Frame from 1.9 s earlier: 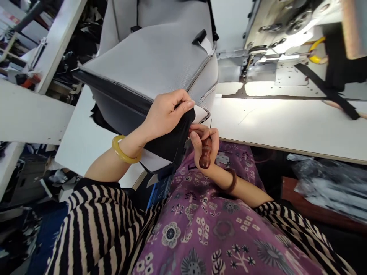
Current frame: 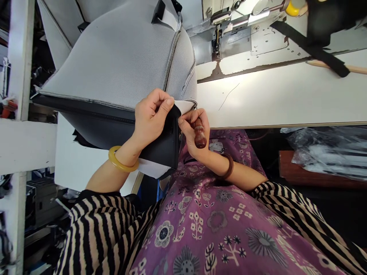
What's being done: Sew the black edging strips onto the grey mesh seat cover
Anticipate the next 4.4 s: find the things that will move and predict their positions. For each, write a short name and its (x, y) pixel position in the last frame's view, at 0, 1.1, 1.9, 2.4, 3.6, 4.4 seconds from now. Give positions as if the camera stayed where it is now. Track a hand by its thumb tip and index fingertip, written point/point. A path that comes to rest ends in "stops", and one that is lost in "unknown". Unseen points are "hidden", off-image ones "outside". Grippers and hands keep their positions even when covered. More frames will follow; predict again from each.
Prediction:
grey mesh seat cover with black edging: (118, 69) (146, 41) (152, 35) (154, 35) (159, 30) (155, 34)
awl with brown wooden handle: (200, 133) (234, 107) (234, 105) (232, 104) (238, 97) (235, 102)
left hand: (176, 97)/(168, 107) (212, 60)/(198, 81) (212, 61)/(199, 81) (213, 66)/(201, 83) (219, 53)/(206, 74) (218, 54)/(202, 77)
right hand: (179, 118)/(192, 123) (216, 89)/(223, 96) (217, 87)/(222, 95) (214, 86)/(223, 95) (220, 81)/(228, 86) (220, 82)/(224, 90)

